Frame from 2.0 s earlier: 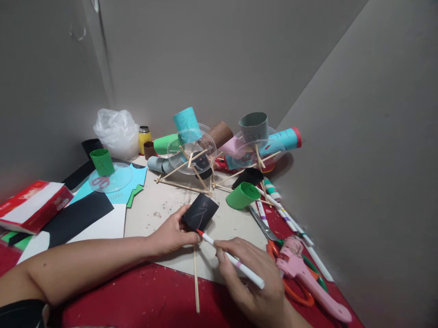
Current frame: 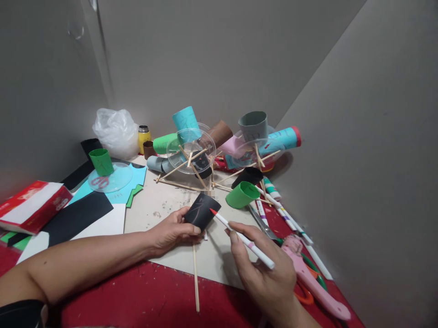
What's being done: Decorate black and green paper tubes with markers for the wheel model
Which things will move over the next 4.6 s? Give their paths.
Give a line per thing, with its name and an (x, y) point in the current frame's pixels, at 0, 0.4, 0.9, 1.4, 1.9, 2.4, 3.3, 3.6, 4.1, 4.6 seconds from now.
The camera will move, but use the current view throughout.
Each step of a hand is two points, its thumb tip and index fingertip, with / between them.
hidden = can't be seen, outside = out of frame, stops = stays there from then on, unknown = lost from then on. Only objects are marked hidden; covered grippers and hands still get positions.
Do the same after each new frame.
right hand: (233, 235)/(228, 228) (236, 235)/(231, 228) (232, 237)/(226, 229) (232, 239)/(225, 231) (234, 238)/(227, 230) (236, 235)/(231, 230) (232, 241)/(225, 237) (231, 241)/(224, 236) (235, 240)/(229, 236) (233, 244)/(224, 237)

